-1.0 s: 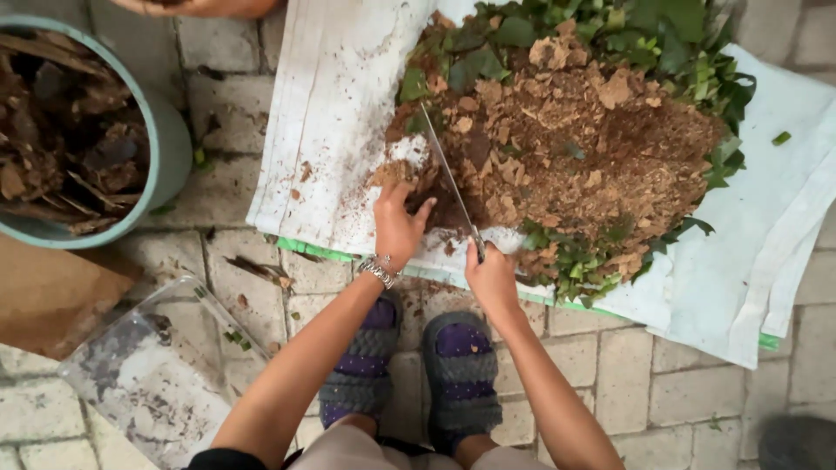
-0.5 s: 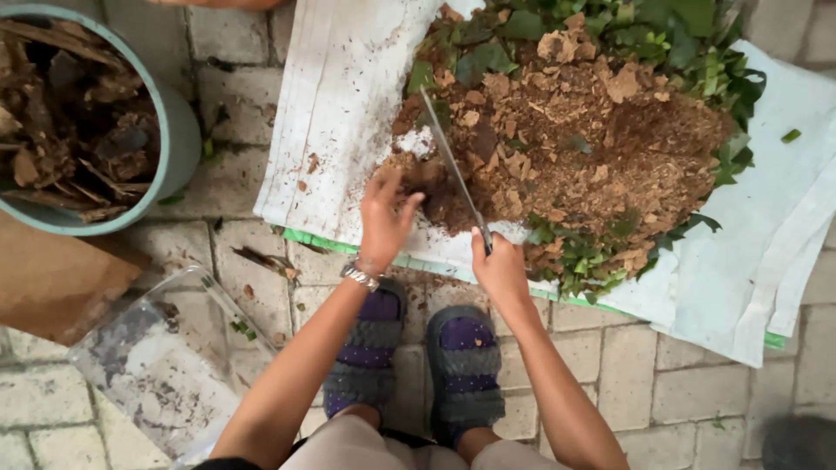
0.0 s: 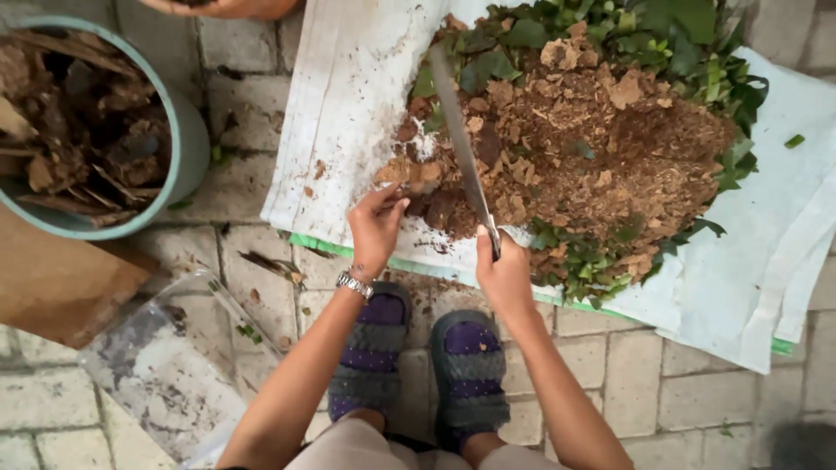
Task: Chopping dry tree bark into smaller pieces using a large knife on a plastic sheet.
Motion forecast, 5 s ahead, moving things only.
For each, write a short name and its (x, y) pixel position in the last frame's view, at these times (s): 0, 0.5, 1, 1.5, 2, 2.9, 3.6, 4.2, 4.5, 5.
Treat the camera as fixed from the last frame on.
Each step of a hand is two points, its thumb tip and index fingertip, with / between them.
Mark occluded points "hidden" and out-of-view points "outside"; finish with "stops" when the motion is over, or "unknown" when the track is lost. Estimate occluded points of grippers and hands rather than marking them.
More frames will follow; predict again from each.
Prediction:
large knife with black handle: (465, 157) (480, 167) (470, 172) (456, 173) (469, 184) (479, 192) (473, 200) (505, 217) (503, 219) (496, 222)
brown piece of dry bark: (421, 176) (432, 179) (452, 181) (444, 212) (452, 205) (452, 205) hidden hidden hidden hidden
left hand: (406, 203)/(398, 187) (436, 213)/(420, 174) (429, 220)/(420, 193) (440, 239)/(433, 191) (434, 230)/(432, 203) (437, 232)/(435, 208) (374, 206)/(375, 178) (458, 245)/(458, 203) (449, 225)/(447, 185) (440, 243)/(445, 200)
right hand: (480, 231)/(483, 253) (488, 244)/(489, 266) (485, 236)/(486, 269) (474, 233)/(479, 256) (485, 244)/(489, 265) (494, 251)/(499, 273) (489, 265)/(491, 277) (513, 276)/(514, 294) (518, 283)/(522, 291) (508, 286)/(514, 296)

